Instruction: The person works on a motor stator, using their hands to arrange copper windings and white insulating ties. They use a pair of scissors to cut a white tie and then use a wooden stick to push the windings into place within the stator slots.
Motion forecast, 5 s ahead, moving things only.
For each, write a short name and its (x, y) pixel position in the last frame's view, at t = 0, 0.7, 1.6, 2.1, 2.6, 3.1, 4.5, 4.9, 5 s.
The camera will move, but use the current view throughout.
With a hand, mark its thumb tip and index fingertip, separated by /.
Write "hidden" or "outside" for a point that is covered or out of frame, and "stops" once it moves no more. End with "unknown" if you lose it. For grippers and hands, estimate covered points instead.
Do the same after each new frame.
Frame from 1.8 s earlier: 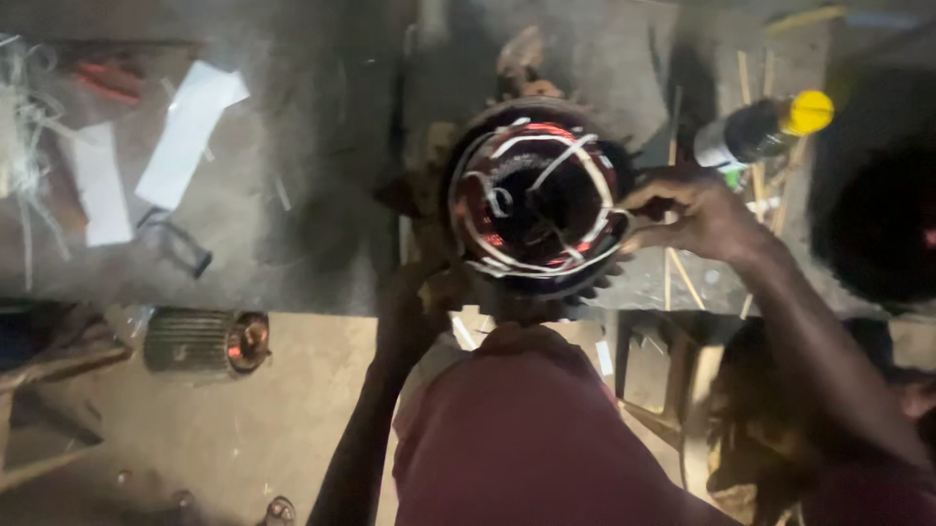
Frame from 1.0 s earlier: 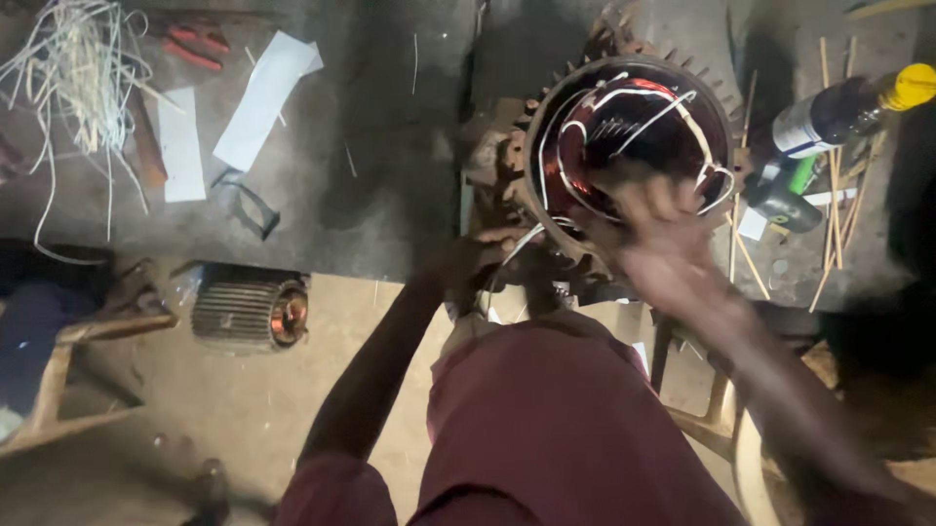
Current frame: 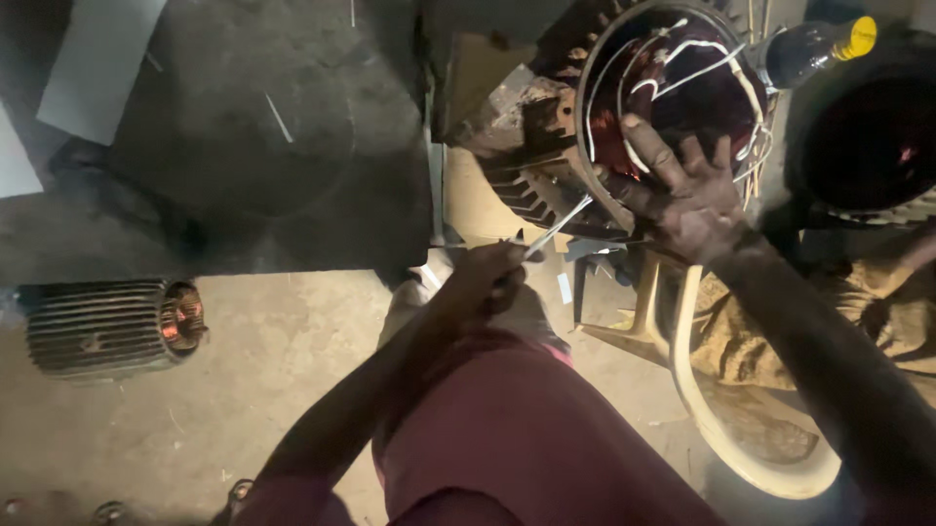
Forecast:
long white insulating sleeve: hidden hidden hidden hidden hidden hidden (296, 165) (232, 231) (240, 223)
bunch of white-sleeved lead wires: (557, 226) (545, 231) (535, 233) stops
left hand: (512, 256)/(524, 267) (482, 266)/(481, 253) (452, 289)/(452, 270) (436, 279)/(435, 253) (176, 230)/(172, 227) outside outside outside outside
right hand: (629, 235)/(600, 176) (621, 191)/(581, 152) (594, 157)/(558, 131) (607, 157)/(580, 127) (517, 238)/(527, 203) (429, 229)/(447, 186) (335, 148)/(378, 77) (231, 185)/(211, 109) (219, 191)/(191, 117)

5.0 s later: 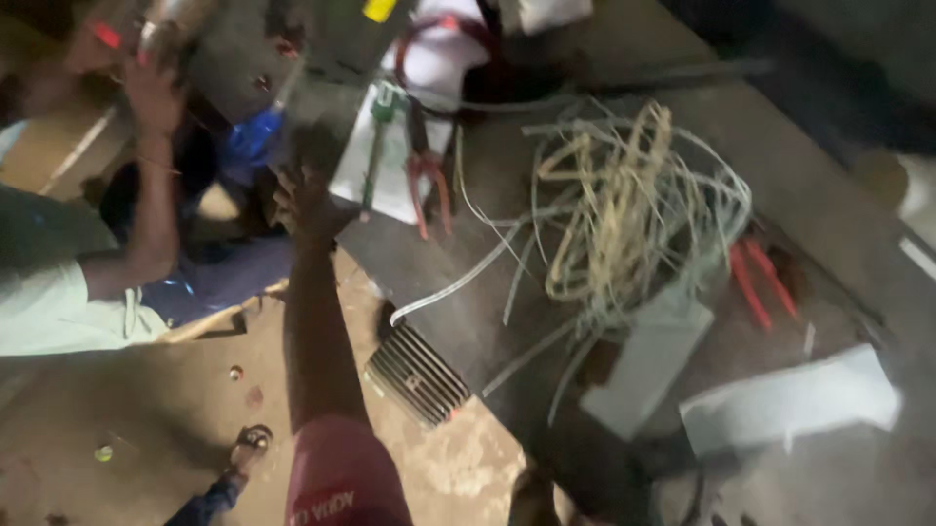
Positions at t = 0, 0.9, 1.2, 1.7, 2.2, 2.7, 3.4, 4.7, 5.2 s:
blue-handled scissors: (260, 131) hidden hidden outside outside outside outside outside outside
short white sleeve piece: hidden hidden hidden hidden hidden hidden hidden outside (676, 512)
left hand: (370, 203)/(302, 153) (389, 243)/(351, 212) (473, 417)/(458, 378) outside outside/(681, 508) outside outside outside outside
right hand: (667, 476)/(716, 429) (592, 470)/(649, 408) (615, 503)/(662, 443) outside outside outside outside outside outside

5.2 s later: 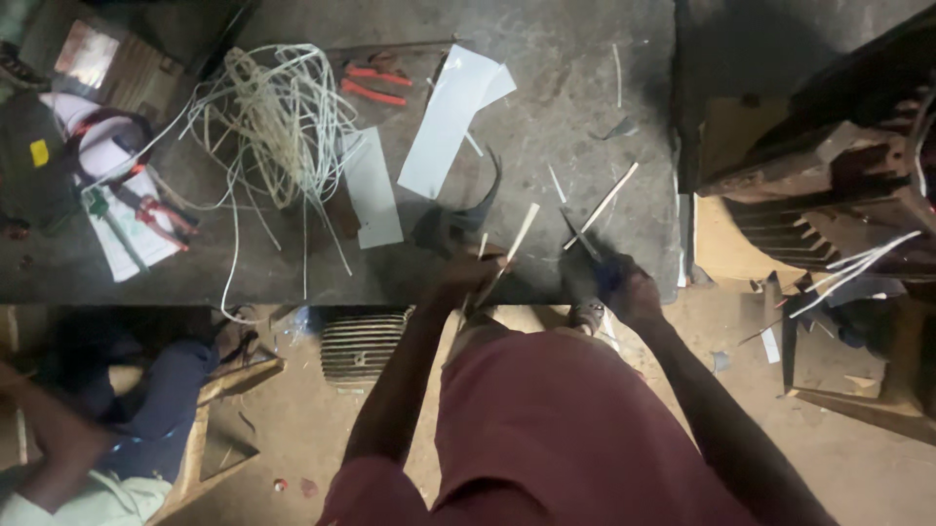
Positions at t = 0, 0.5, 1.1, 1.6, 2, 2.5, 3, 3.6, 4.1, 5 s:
long white insulating sleeve: (512, 251) (587, 284) (698, 307) (695, 325) (692, 321) (700, 320) (736, 318) (736, 295) (763, 303) hidden
short white sleeve piece: (483, 248) (546, 272) (631, 281) (637, 311) (621, 291) (634, 299) (682, 285) (693, 288) (736, 296) hidden
left hand: (509, 259)/(512, 268) (566, 291)/(570, 291) (669, 292)/(670, 287) (660, 281)/(659, 294) (639, 258)/(635, 263) (650, 262)/(641, 263) (698, 251)/(695, 250) (728, 291)/(722, 286) (769, 300)/(760, 288) (757, 299)/(759, 286)
right hand: (592, 281)/(600, 248) (589, 264)/(580, 267) (693, 320)/(690, 312) (690, 355)/(689, 354) (708, 364)/(707, 361) (718, 388)/(724, 391) (788, 386)/(783, 378) (773, 302)/(765, 293) (830, 302)/(826, 299) outside

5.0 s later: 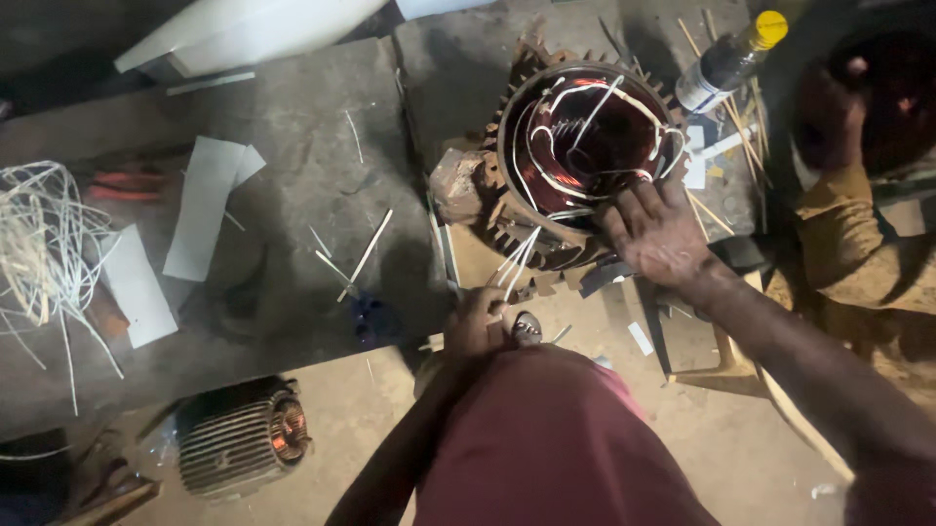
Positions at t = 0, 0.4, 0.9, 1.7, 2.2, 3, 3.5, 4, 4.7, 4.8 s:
long white insulating sleeve: hidden hidden (489, 275) hidden hidden (434, 288) (402, 280) (425, 281) (432, 273) (434, 272)
bunch of white-sleeved lead wires: (518, 262) (523, 258) (516, 256) (535, 240) (513, 263) stops
left hand: (503, 307)/(500, 295) (527, 305)/(519, 296) (503, 270)/(501, 260) (538, 233)/(545, 224) (516, 275)/(501, 259) (439, 295)/(425, 267) (407, 288)/(409, 261) (434, 273)/(438, 254) (446, 260)/(446, 242) (450, 260)/(448, 243)
right hand: (626, 232)/(628, 218) (598, 226)/(592, 205) (598, 219)/(595, 200) (577, 181)/(551, 172) (568, 142)/(535, 124) (511, 179)/(506, 168) (513, 209)/(459, 187) (472, 237)/(449, 236) (488, 222)/(464, 225) (478, 226)/(455, 231)

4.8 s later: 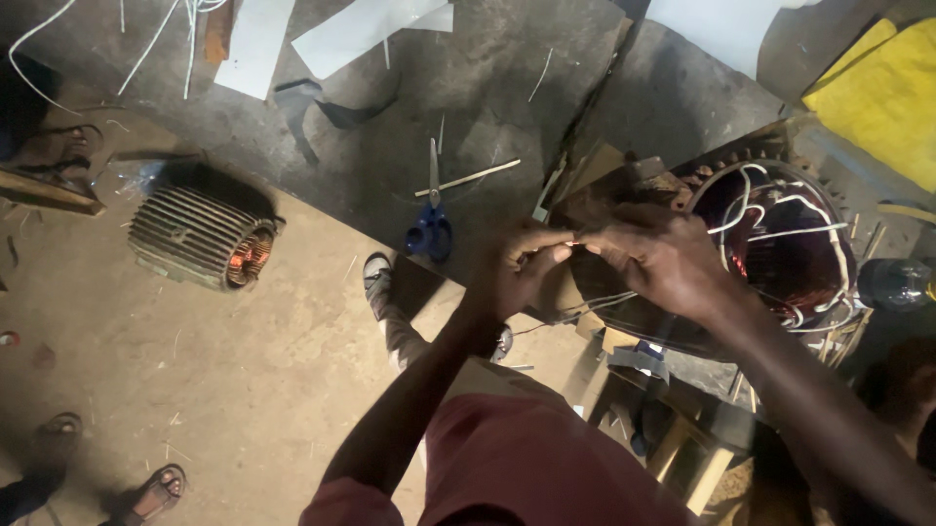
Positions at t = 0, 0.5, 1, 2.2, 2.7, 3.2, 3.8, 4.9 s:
long white insulating sleeve: (538, 251) (553, 257) (589, 254) (625, 252) (660, 221) (667, 216) (563, 208) (602, 195)
short white sleeve piece: hidden hidden hidden (489, 299) (501, 287) (513, 279) hidden hidden
left hand: (563, 253)/(570, 238) (578, 264)/(577, 252) (596, 263)/(593, 252) (598, 269)/(592, 262) (652, 243)/(643, 232) (657, 233)/(645, 226) (631, 221)/(627, 222) (686, 204)/(679, 191)
right hand: (605, 247)/(582, 234) (635, 266)/(654, 259) (680, 270)/(664, 270) (677, 243)/(670, 213) (660, 236)/(664, 193) (687, 205)/(694, 184) (680, 204)/(686, 187) (712, 174)/(706, 164)

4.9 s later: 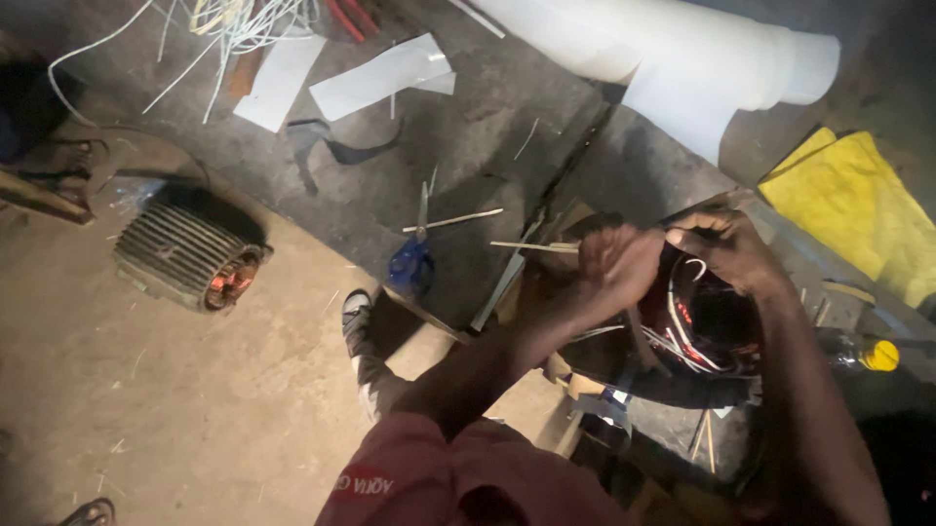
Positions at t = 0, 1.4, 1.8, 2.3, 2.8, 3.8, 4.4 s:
long white insulating sleeve: (573, 248) (562, 261) (598, 276) (589, 297) (591, 289) (605, 294) (590, 298)
short white sleeve piece: hidden (556, 245) (476, 324) hidden hidden hidden hidden
left hand: (647, 262)/(641, 251) (624, 256)/(624, 246) (546, 292)/(536, 295) (511, 319)/(495, 320) (508, 325)/(499, 329) (514, 335)/(502, 337) (509, 347)/(498, 349)
right hand: (669, 238)/(664, 229) (647, 244)/(648, 234) (661, 248)/(657, 230) (568, 321)/(584, 298) (581, 302)/(600, 270) (618, 306)/(643, 294) (591, 297)/(612, 294)

